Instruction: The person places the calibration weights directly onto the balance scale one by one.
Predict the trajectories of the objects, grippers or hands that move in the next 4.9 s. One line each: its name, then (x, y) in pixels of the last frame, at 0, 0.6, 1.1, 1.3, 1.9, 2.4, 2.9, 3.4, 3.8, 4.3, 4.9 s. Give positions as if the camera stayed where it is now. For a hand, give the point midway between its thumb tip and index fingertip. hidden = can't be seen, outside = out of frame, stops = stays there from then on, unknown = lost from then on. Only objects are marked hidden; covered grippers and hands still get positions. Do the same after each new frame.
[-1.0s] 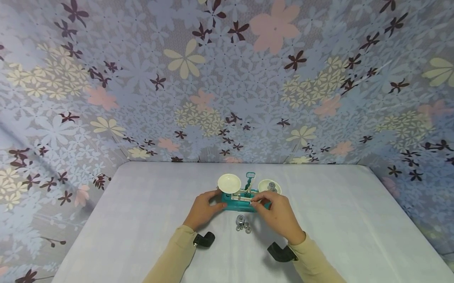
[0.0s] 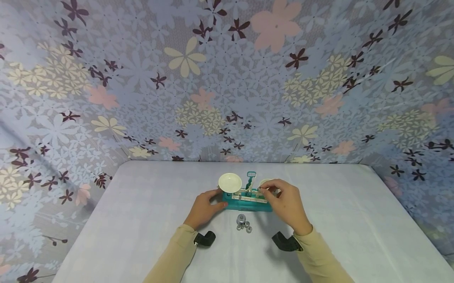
right hand: (265, 188) (270, 183) (271, 180) (271, 181) (270, 182) (270, 182) (270, 182) (270, 182) (271, 183) (269, 186) (264, 193)

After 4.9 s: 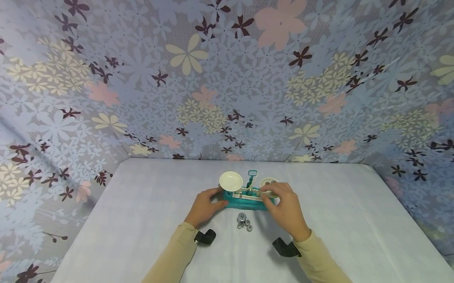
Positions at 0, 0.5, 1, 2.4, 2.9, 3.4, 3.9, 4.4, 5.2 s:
right hand: (266, 192) (259, 200) (255, 206) (254, 213) (254, 216) stops

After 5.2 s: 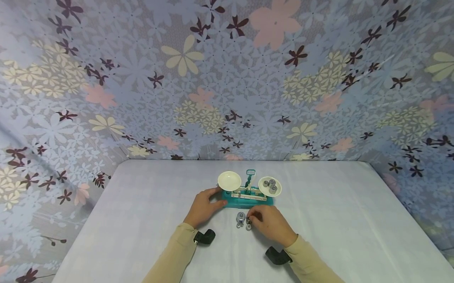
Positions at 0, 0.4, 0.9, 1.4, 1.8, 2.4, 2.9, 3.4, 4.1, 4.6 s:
small silver calibration weight: (248, 221) (248, 220) (248, 220) (248, 218) (248, 215) (249, 212) (250, 209) (251, 205) (255, 200) (259, 196)
right hand: (254, 217) (253, 217) (253, 215) (254, 212) (254, 211) (255, 207) (256, 205) (257, 203) (261, 197) (266, 193)

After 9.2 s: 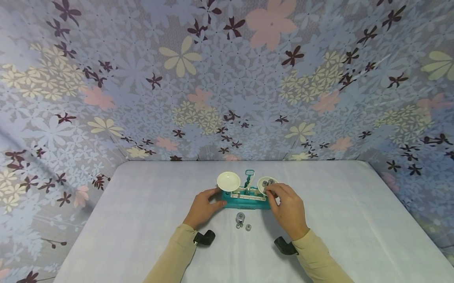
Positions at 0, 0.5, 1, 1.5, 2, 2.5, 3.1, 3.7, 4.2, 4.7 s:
right hand: (272, 190) (272, 189) (270, 190) (266, 193) (259, 198) (256, 201) (252, 204) (250, 208) (247, 212) (245, 215)

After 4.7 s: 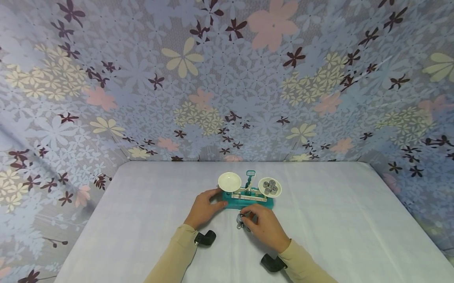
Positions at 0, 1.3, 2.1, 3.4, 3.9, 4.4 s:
large silver calibration weight: (241, 218) (242, 217) (243, 210) (234, 190) (230, 184) (227, 181)
right hand: (246, 215) (248, 213) (249, 207) (240, 188) (237, 181) (234, 177)

